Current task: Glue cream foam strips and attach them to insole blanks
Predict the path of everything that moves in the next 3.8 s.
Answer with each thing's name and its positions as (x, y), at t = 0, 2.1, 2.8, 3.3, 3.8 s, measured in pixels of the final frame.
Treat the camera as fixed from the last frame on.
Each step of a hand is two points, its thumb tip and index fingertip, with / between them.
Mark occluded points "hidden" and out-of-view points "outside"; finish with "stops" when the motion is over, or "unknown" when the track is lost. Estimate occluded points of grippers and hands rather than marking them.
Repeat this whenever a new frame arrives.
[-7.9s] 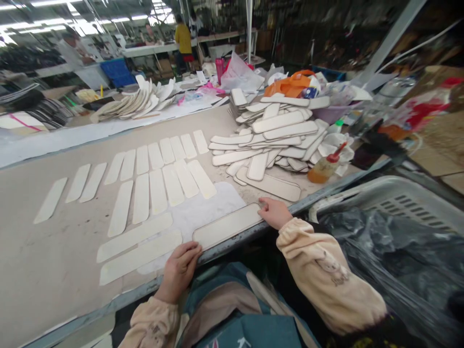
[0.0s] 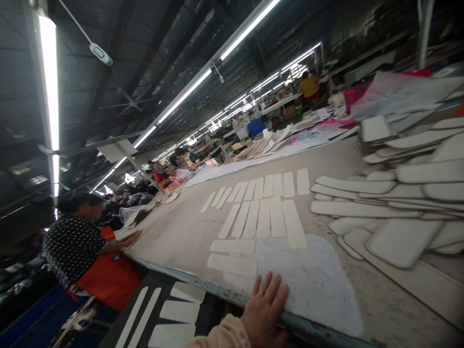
tan insole blank: (413, 281) (408, 286) (422, 286) (313, 300) (315, 301)
left hand: (284, 337)/(287, 290) outside/(317, 314) outside/(347, 286) (210, 288)/(214, 286) (200, 269)/(206, 267)

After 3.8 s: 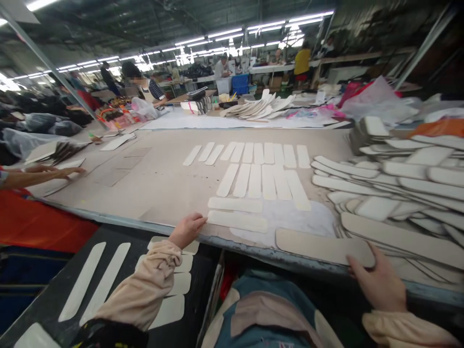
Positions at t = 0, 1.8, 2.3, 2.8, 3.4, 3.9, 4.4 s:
tan insole blank: (324, 247) hidden (290, 237) stops
cream foam strip: (237, 221) (262, 241) (244, 246) (261, 242) (272, 236) stops
right hand: (349, 256)/(366, 243) (345, 256)/(332, 248) (317, 246)/(307, 240) (323, 248)/(318, 253) (320, 240)/(320, 247) stops

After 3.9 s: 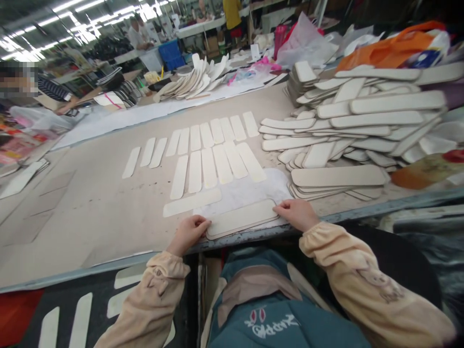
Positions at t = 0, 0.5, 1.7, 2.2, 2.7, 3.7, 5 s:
cream foam strip: (241, 217) (243, 218) (240, 220) (239, 219) (240, 219) (236, 218) (348, 75)
left hand: (209, 221)/(207, 228) (211, 226)/(207, 229) (210, 245)/(215, 238) (210, 245)/(215, 238) (211, 244)/(215, 239) (210, 244)/(214, 238) (222, 241)/(215, 219)
right hand: (277, 208)/(280, 213) (277, 208)/(280, 213) (278, 209)/(280, 212) (277, 207)/(280, 213) (277, 209)/(280, 213) (256, 231)/(259, 206) (259, 234)/(259, 205)

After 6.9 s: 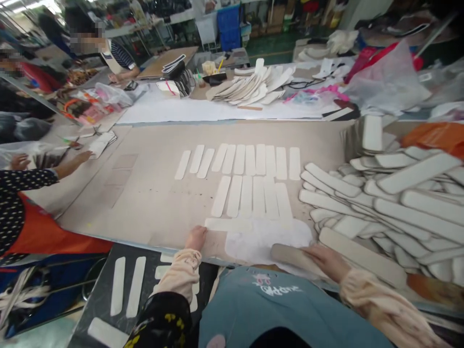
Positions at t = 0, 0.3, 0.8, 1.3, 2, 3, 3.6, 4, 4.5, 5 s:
tan insole blank: (304, 261) (268, 258) stops
cream foam strip: (232, 225) (232, 226) (241, 230) (256, 244) (268, 249) stops
left hand: (205, 232)/(207, 231) (206, 232)/(207, 234) (211, 234)/(210, 235) (223, 248)/(223, 251) (233, 260)/(236, 261) (247, 245)/(242, 247) (243, 244)/(242, 246) (242, 248)/(237, 251) (244, 250)/(240, 254) (246, 247)/(241, 255)
right hand: (308, 254)/(300, 251) (272, 252)/(265, 248) (273, 245)/(269, 232) (288, 243)/(281, 241) (300, 237)/(297, 224) (301, 259)/(301, 265) (299, 258)/(300, 264) (299, 259)/(300, 264) (299, 258)/(300, 266) (297, 257)/(301, 262)

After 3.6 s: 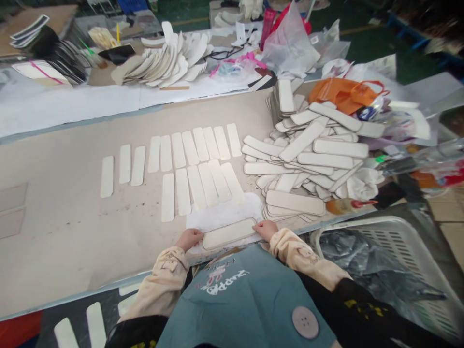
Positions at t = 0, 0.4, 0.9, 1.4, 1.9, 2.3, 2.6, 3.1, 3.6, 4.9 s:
tan insole blank: (231, 237) (231, 237) (231, 237) (231, 237) (231, 237) (231, 237) (231, 237) (228, 230) stops
left hand: (202, 238)/(201, 240) (201, 243)/(198, 247) (204, 243)/(201, 248) (205, 240)/(203, 249) (202, 237)/(201, 234) stops
right hand: (253, 227)/(256, 231) (254, 228)/(255, 232) (254, 227)/(256, 233) (252, 226)/(256, 229) (254, 225)/(257, 231) (255, 225)/(257, 230) (253, 225)/(258, 228) (254, 221)/(255, 223) (251, 214)/(253, 218) (247, 217)/(255, 220)

